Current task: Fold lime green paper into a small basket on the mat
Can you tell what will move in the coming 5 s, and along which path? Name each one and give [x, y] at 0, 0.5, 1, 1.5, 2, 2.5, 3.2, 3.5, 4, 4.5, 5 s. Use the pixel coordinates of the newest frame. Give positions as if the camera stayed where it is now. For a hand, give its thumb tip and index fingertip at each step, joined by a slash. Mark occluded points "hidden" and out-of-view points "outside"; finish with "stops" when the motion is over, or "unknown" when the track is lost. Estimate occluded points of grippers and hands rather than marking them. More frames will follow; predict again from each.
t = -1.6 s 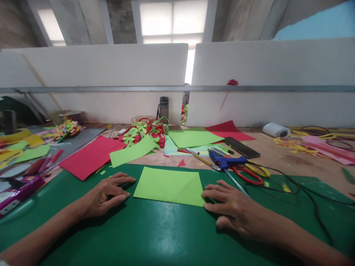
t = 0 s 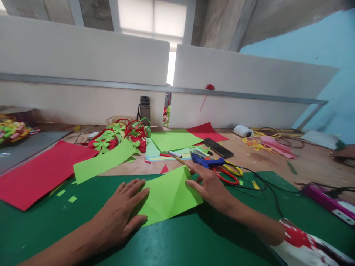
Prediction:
lime green paper sheet: [166, 195] [162, 194] [168, 187] [162, 203] [164, 204] [163, 201] [162, 197] stops
left hand: [142, 213]/[150, 189] [137, 187]/[138, 166] [120, 204]/[123, 211] [134, 231]/[136, 241] [129, 236]/[128, 240] [133, 212]/[128, 224] outside/[177, 216] [169, 242]/[176, 218] [166, 250]/[178, 216] outside/[178, 221] outside/[175, 221]
right hand: [188, 179]/[181, 162] [197, 187]/[196, 197] [194, 202]/[197, 171] [194, 223]/[182, 216] [196, 230]/[196, 241] [180, 201]/[196, 207] [181, 204]/[190, 209] [180, 204]/[191, 211] [180, 201]/[190, 209] [182, 202]/[191, 209] [184, 202]/[193, 209]

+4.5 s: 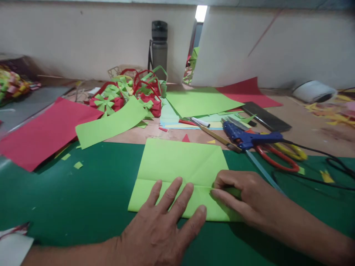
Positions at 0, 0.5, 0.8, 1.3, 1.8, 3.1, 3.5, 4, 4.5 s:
left hand: outside/[205, 210] outside/[201, 210] outside/[196, 214] outside/[197, 216] [192, 235]/[197, 213] [186, 243]/[197, 217] outside/[196, 216] outside/[200, 216] outside/[206, 217]
right hand: [213, 189]/[225, 201] [215, 190]/[229, 202] [216, 189]/[229, 201] [216, 188]/[231, 200] [213, 189]/[228, 201] [217, 189]/[230, 200] [218, 189]/[230, 202] [217, 190]/[227, 199] [240, 191]/[241, 194]

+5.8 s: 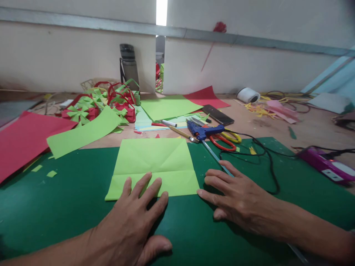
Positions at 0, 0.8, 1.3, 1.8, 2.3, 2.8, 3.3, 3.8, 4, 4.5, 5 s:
lime green paper sheet: [155, 167] [154, 167] [153, 168] [150, 170] [152, 168] [153, 170] [153, 172] [154, 173] [160, 170] [161, 171] [156, 162]
left hand: [171, 245]/[168, 197] [154, 250]/[156, 201] [95, 227]/[110, 203] [147, 253]/[157, 206] [148, 247]/[161, 206] [110, 229]/[129, 206] [76, 221]/[101, 206] [151, 242]/[160, 196] [159, 232]/[163, 207] [134, 211]/[144, 198] [153, 208]/[157, 176]
right hand: [209, 213]/[198, 196] [190, 211]/[181, 196] [189, 209]/[181, 197] [180, 216]/[174, 202] [180, 219]/[169, 204] [205, 219]/[192, 205] [212, 215]/[197, 205] [203, 265]/[183, 241] outside [195, 159]/[188, 145] [192, 187]/[187, 183]

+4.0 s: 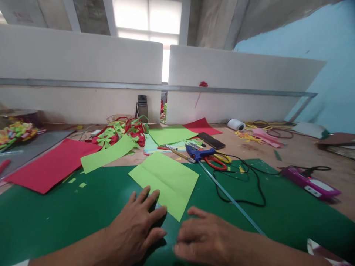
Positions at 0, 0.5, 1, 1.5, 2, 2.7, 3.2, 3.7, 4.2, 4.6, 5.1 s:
lime green paper sheet: [165, 182] [165, 183] [161, 176] [163, 175] [154, 203] [156, 199] [160, 196] [163, 197] [159, 188] stops
left hand: [164, 232]/[167, 214] [146, 211]/[152, 202] [159, 216]/[162, 188] [164, 203]/[164, 205] [134, 194]/[127, 200] [145, 182]/[140, 186] [160, 220]/[162, 189] [161, 223]/[164, 194] [150, 200]/[160, 190] [146, 192]/[141, 202] [162, 209]/[163, 190]
right hand: [194, 265]/[182, 261] [192, 174]/[186, 164] [190, 198]/[186, 194] [185, 191]/[184, 197] [189, 182]/[188, 182] [190, 200]/[185, 199] [193, 208]/[191, 216] [192, 218]/[174, 205] [176, 192]/[183, 198] [175, 180]/[185, 185] [178, 183]/[183, 189]

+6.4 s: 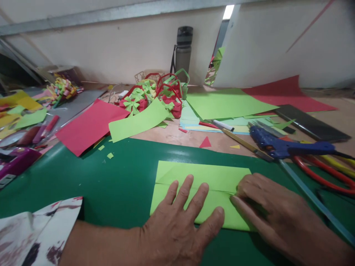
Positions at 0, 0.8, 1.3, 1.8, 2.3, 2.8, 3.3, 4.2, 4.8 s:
lime green paper sheet: [202, 192] [200, 194] [201, 195] [204, 193] [198, 194] [203, 193] [205, 197] [207, 200] [209, 199]
left hand: [203, 250]/[223, 212] outside/[213, 208] outside/[215, 209] outside/[215, 204] outside/[213, 208] outside/[219, 208] outside/[229, 228] outside/[224, 244] outside/[225, 242]
right hand: [236, 198]/[243, 208] [240, 195]/[251, 210] [241, 197]/[251, 210] [237, 197]/[247, 206] [248, 196]/[260, 210] [266, 194]/[260, 200] outside/[221, 230] outside/[237, 252] outside/[286, 263]

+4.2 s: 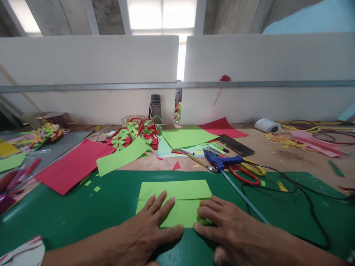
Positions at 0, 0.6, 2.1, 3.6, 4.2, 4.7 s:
left hand: outside/[187, 231] outside/[187, 230] outside/[160, 233] outside/[181, 240] outside/[184, 235] [144, 252]/[153, 234]
right hand: [209, 259]/[196, 237] [242, 258]/[225, 234] outside/[200, 239] outside/[188, 234] outside/[187, 234] [224, 260]/[209, 235]

